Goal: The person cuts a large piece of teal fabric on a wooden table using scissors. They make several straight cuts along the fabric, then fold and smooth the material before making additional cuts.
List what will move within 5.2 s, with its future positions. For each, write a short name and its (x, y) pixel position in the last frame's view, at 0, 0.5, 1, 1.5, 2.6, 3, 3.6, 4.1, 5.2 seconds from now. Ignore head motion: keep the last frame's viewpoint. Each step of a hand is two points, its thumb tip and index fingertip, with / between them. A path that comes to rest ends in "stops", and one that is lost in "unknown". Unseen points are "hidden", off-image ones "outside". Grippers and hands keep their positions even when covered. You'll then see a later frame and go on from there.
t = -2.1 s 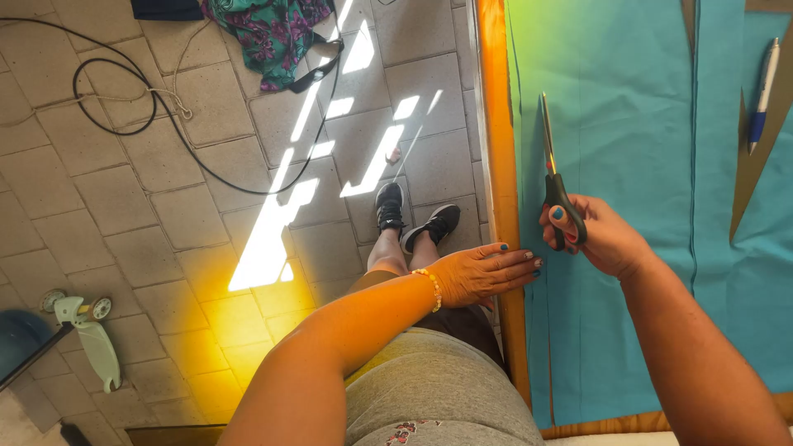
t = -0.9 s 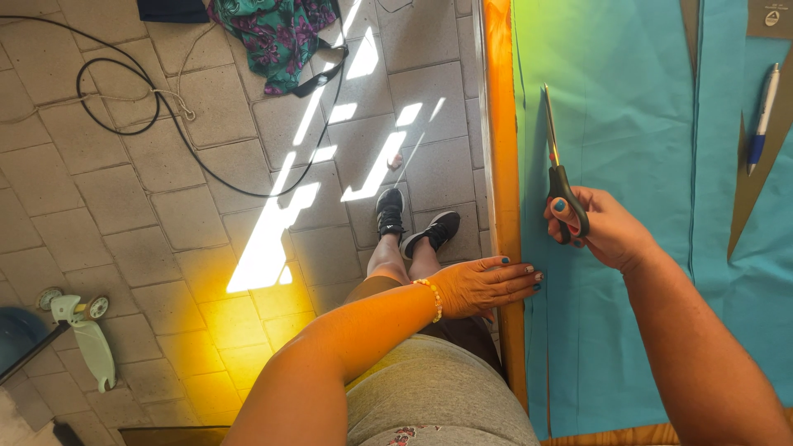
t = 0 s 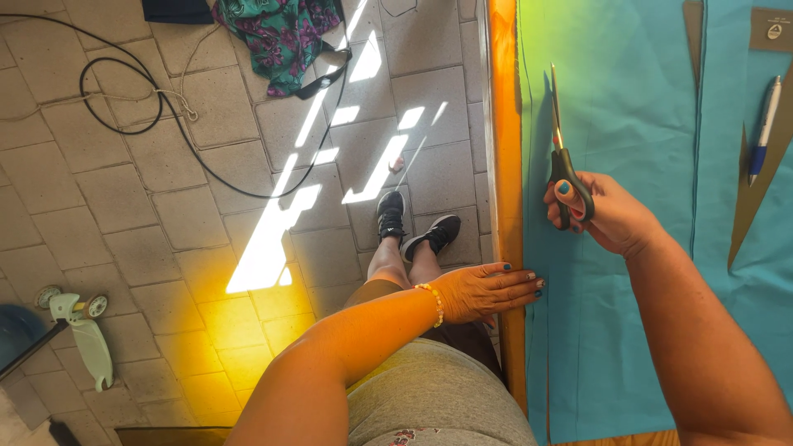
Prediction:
black-handled scissors: (560, 151) (560, 145) (560, 136) (560, 124) (559, 97) (557, 96) (558, 81) (557, 67) (559, 55)
left hand: (503, 335)/(536, 296) (488, 319)/(534, 296) (489, 319)/(534, 295) (489, 321)/(533, 296) (491, 329)/(533, 297) (488, 328)/(533, 298) (489, 329)/(532, 297) (490, 329)/(532, 297) (495, 324)/(533, 297)
right hand: (555, 182)/(555, 203) (558, 177)/(552, 198) (556, 172)/(554, 191) (556, 159)/(554, 179) (555, 132)/(550, 158) (553, 133)/(552, 157) (550, 116)/(554, 143) (550, 102)/(549, 130) (551, 89)/(552, 117)

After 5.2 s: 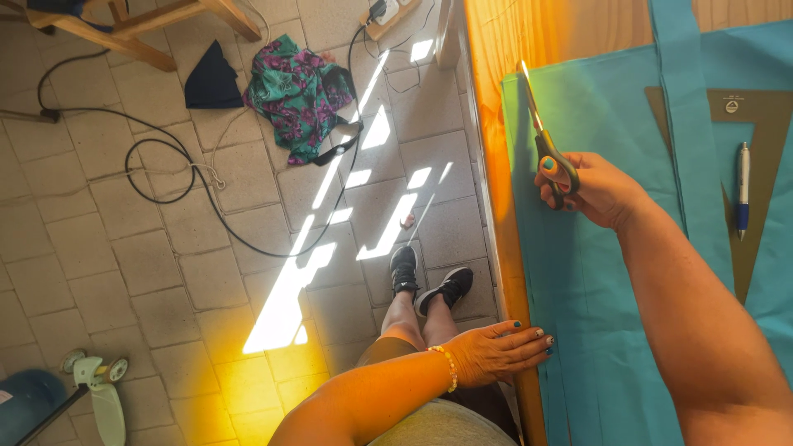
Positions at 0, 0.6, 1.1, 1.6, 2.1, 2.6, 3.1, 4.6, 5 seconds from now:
black-handled scissors: (543, 135) (568, 134) (710, 346) (726, 420) outside outside outside outside outside
narrow teal fabric strip: (534, 279) (538, 294) (502, 310) outside outside hidden hidden hidden hidden
left hand: (511, 382)/(546, 353) (530, 361)/(542, 360) (451, 306)/(488, 279) outside (651, 123)/(742, 60) outside outside stops
right hand: (539, 163)/(543, 185) (567, 166)/(556, 184) (697, 396)/(659, 375) (692, 438)/(660, 419) outside outside outside outside outside

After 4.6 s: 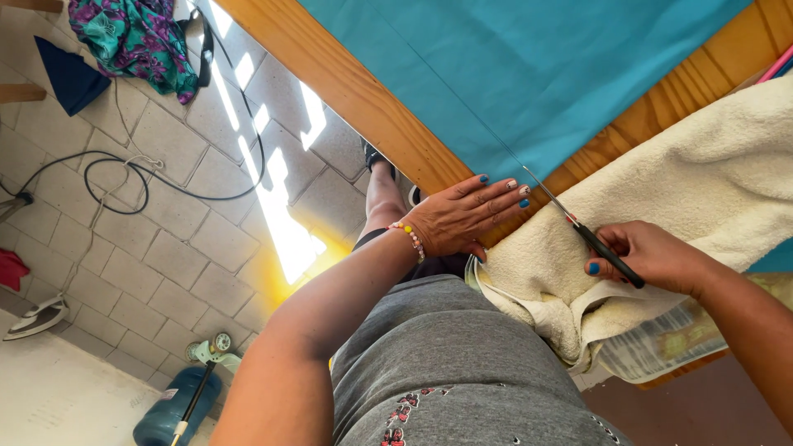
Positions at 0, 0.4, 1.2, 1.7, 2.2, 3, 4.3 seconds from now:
black-handled scissors: (577, 225) (573, 220) (576, 220) (575, 218) (574, 218) (570, 214) (564, 207)
right hand: (586, 268)/(602, 269) (581, 262)/(601, 262) (585, 263)/(595, 261) (583, 261)/(594, 261) (580, 259)/(604, 262) (576, 254)/(596, 254) (568, 247)/(599, 246)

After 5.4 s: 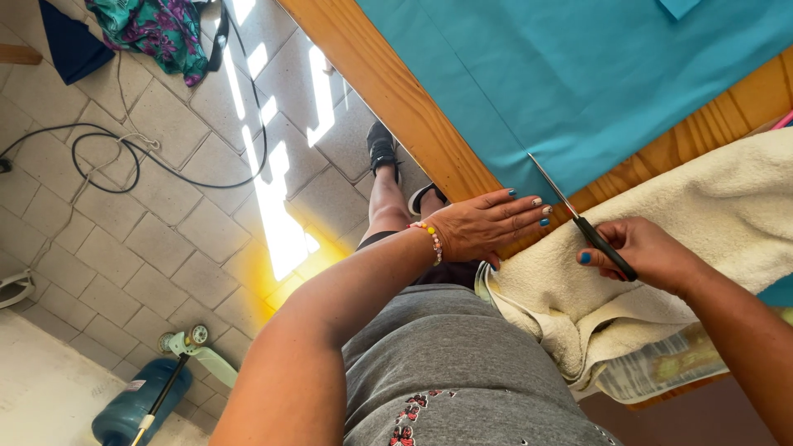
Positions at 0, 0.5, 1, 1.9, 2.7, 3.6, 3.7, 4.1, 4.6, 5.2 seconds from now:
black-handled scissors: (577, 217) (572, 209) (567, 200) (559, 187) (550, 176) (542, 162) (539, 157) (535, 151) (528, 139) (521, 127)
left hand: (503, 275)/(545, 226) (503, 271)/(543, 227) (504, 268)/(543, 227) (501, 269)/(543, 226) (518, 251)/(544, 222) (514, 257)/(542, 223) (514, 259)/(542, 223) (501, 273)/(541, 225) (508, 270)/(542, 223) (500, 274)/(540, 226)
right hand: (576, 255)/(608, 260) (571, 247)/(603, 250) (568, 241)/(579, 243) (559, 227)/(577, 231) (551, 216)/(574, 221) (542, 204)/(566, 209) (539, 198)/(563, 203) (535, 191)/(562, 199) (530, 180)/(558, 181) (525, 171)/(547, 173)

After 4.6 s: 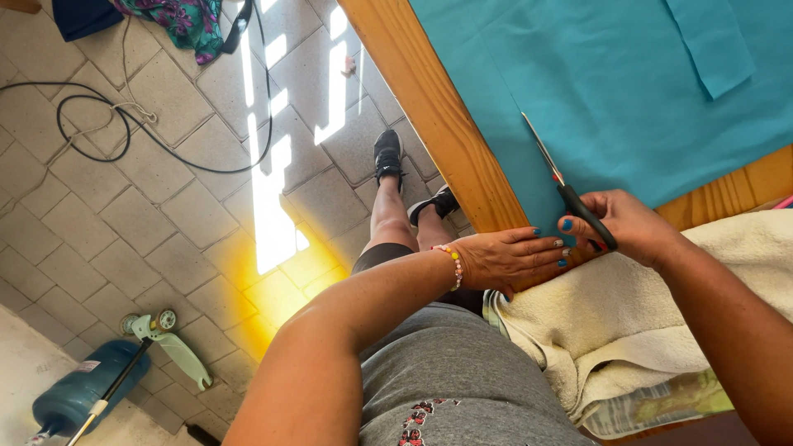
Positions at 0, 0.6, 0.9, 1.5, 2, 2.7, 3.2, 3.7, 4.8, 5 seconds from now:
black-handled scissors: (563, 185) (558, 173) (556, 172) (549, 159) (542, 146) (542, 146) (540, 141) (537, 136) (529, 118) (529, 118)
left hand: (521, 304)/(562, 265) (513, 306)/(560, 267) (512, 303)/(559, 267) (522, 298)/(558, 267) (519, 304)/(556, 267) (441, 189)/(481, 108) (439, 182)/(476, 100) stops
right hand: (560, 223)/(586, 228) (555, 214)/(575, 219) (552, 211)/(574, 220) (545, 199)/(572, 209) (539, 186)/(563, 198) (538, 186)/(568, 193) (535, 183)/(562, 187) (533, 177)/(559, 183) (530, 160)/(544, 168) (529, 159)/(540, 168)

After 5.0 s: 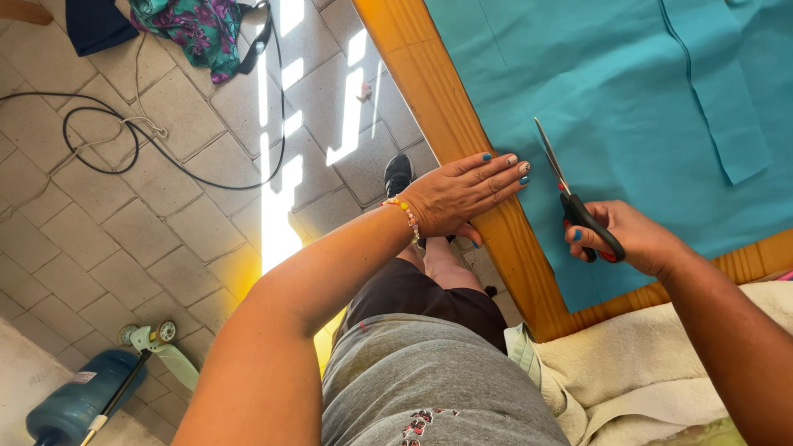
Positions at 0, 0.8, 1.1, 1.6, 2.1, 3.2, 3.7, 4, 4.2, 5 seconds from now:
black-handled scissors: (567, 193) (567, 189) (564, 180) (563, 176) (556, 160) (549, 140) (548, 139) (543, 121) (542, 120) (539, 106)
right hand: (567, 233)/(575, 238) (563, 228)/(588, 237) (559, 219)/(579, 225) (558, 216)/(582, 225) (552, 200)/(574, 213) (545, 181)/(571, 195) (544, 180)/(573, 192) (539, 163)/(561, 182) (539, 163)/(563, 177) (533, 149)/(557, 164)

